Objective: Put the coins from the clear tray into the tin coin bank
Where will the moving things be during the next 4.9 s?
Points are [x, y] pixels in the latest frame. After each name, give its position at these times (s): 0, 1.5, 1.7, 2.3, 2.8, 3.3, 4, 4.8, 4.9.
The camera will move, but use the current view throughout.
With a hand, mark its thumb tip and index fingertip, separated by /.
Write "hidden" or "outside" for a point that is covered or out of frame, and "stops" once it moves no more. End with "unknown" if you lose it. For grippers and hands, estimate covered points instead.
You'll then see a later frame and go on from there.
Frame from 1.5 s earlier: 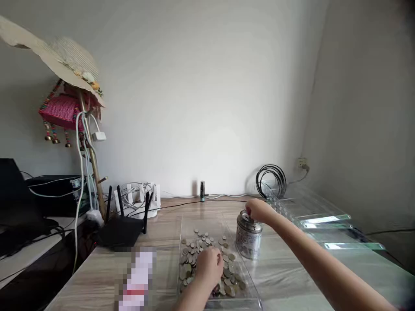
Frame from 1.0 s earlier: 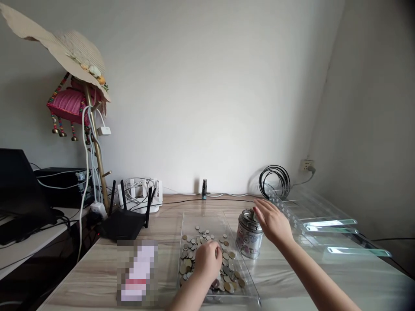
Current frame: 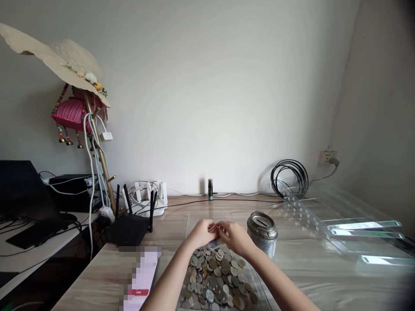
blue banknote: [215, 244] [215, 244] [215, 244] [215, 244] [215, 244] [215, 244] [215, 244] [218, 246] [217, 234]
folded pink banknote: [215, 228] [212, 222] [213, 221] [215, 223] [225, 214] [255, 207] hidden hidden hidden
left hand: [218, 234]/[216, 235] [212, 223]/[213, 223] [213, 223]/[214, 224] [210, 221]/[216, 231] [215, 225]/[216, 229] [213, 226]/[216, 230] [212, 226]/[215, 229] [217, 247]/[218, 245] [214, 234]/[217, 233]
right hand: [220, 230]/[217, 230] [250, 219]/[254, 207] [250, 219]/[256, 204] [219, 219]/[222, 223] [228, 213]/[227, 215] [255, 205]/[260, 208] [254, 199]/[255, 193] [235, 209]/[233, 212] [218, 221]/[218, 227]

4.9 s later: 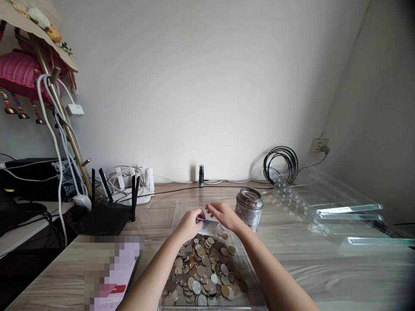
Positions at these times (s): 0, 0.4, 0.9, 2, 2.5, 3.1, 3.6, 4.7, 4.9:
blue banknote: [208, 227] [202, 219] [206, 214] [253, 186] [254, 186] hidden hidden hidden hidden
handful of mixed coins: hidden hidden hidden hidden hidden hidden hidden [197, 237] [196, 227]
left hand: [204, 222]/[207, 220] [201, 209]/[202, 212] [203, 215]/[201, 213] [199, 210]/[201, 210] [198, 211]/[201, 211] [198, 212]/[202, 213] [197, 232]/[199, 228] [202, 236]/[199, 232] [200, 222]/[198, 221]
right hand: [209, 207]/[208, 214] [207, 215]/[203, 216] [206, 217]/[202, 214] [252, 188]/[253, 182] [254, 192]/[250, 181] [249, 191]/[250, 197] [218, 217]/[215, 216] [211, 263]/[210, 257] [206, 232]/[208, 230]

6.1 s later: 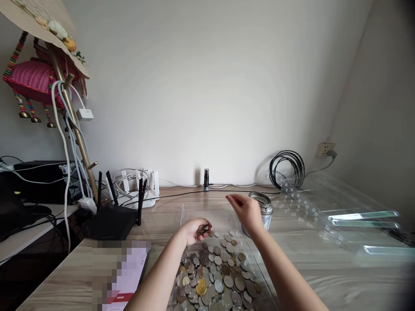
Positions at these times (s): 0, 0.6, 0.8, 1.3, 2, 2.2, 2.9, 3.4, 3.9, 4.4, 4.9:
left hand: [208, 222]/[210, 225] [208, 223]/[208, 221] [206, 218]/[205, 216] [212, 218]/[211, 219] [207, 223]/[209, 218] [210, 221]/[209, 221] [207, 214]/[209, 216] [210, 229]/[211, 223] stops
right hand: [230, 198]/[229, 199] [259, 192]/[259, 192] [240, 197]/[237, 195] [211, 224]/[211, 224] [260, 198]/[256, 197] [259, 197]/[256, 195] [212, 215]/[208, 214] [262, 197]/[259, 195] [210, 221]/[206, 217] [260, 190]/[260, 188] [255, 193]/[252, 189]

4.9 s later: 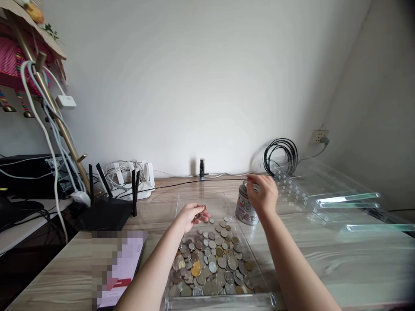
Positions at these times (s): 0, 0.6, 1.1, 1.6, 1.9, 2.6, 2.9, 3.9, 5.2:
left hand: [205, 207]/[204, 209] [205, 215]/[209, 210] [210, 211]/[213, 217] [204, 206]/[209, 211] [206, 207]/[209, 209] [203, 214]/[205, 206] [205, 211]/[206, 203] [202, 213]/[203, 205] [196, 201]/[202, 205]
right hand: [249, 181]/[246, 177] [235, 186]/[231, 182] [253, 183]/[253, 184] [218, 197]/[215, 194] [209, 205]/[207, 206] [254, 183]/[252, 183] [212, 201]/[212, 200] [252, 180]/[252, 179] [255, 182]/[256, 185]

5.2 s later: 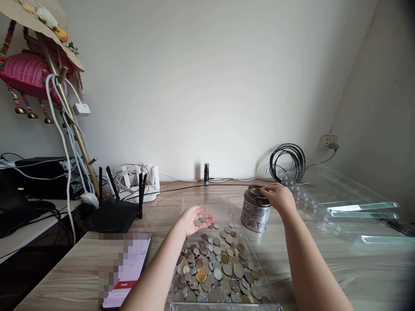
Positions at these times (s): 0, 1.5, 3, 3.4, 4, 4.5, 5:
large gold coin: [201, 275] [201, 275] [201, 275] [201, 275] hidden hidden [207, 249]
left hand: [201, 206]/[207, 210] [197, 200]/[207, 204] [198, 222]/[202, 221] [208, 242]/[209, 240] [204, 299]/[206, 292] unknown
right hand: [261, 188]/[262, 191] [259, 188]/[260, 193] [220, 208]/[219, 205] [209, 238]/[206, 235] [236, 303]/[222, 281] [241, 301]/[230, 291] [223, 242]/[221, 239]

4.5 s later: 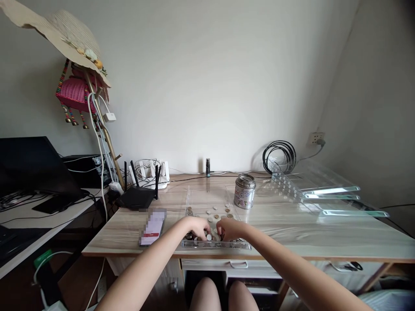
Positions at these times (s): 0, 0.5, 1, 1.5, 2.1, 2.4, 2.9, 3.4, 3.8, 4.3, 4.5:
handful of gold and silver coins: hidden [206, 216] [205, 197] [206, 198] [206, 198] [205, 197] [205, 199] [205, 198] [204, 197] stops
silver coin: hidden hidden hidden [221, 177] [248, 176] hidden hidden hidden hidden hidden hidden
dark silver coin: hidden hidden hidden hidden [210, 194] [209, 193] [228, 174] [245, 176] hidden hidden hidden
large gold coin: hidden [207, 218] [205, 196] hidden hidden hidden [206, 199] [210, 194] [208, 192] [237, 172] [245, 176]
right hand: [227, 241]/[220, 238] [217, 210]/[216, 209] [210, 191]/[209, 193] [225, 178]/[224, 179] [249, 176]/[250, 177] [230, 177]/[229, 177] [230, 176]/[228, 176] [245, 175]/[247, 176] [226, 177]/[224, 176] [236, 172]/[236, 172] [245, 175]/[246, 175]

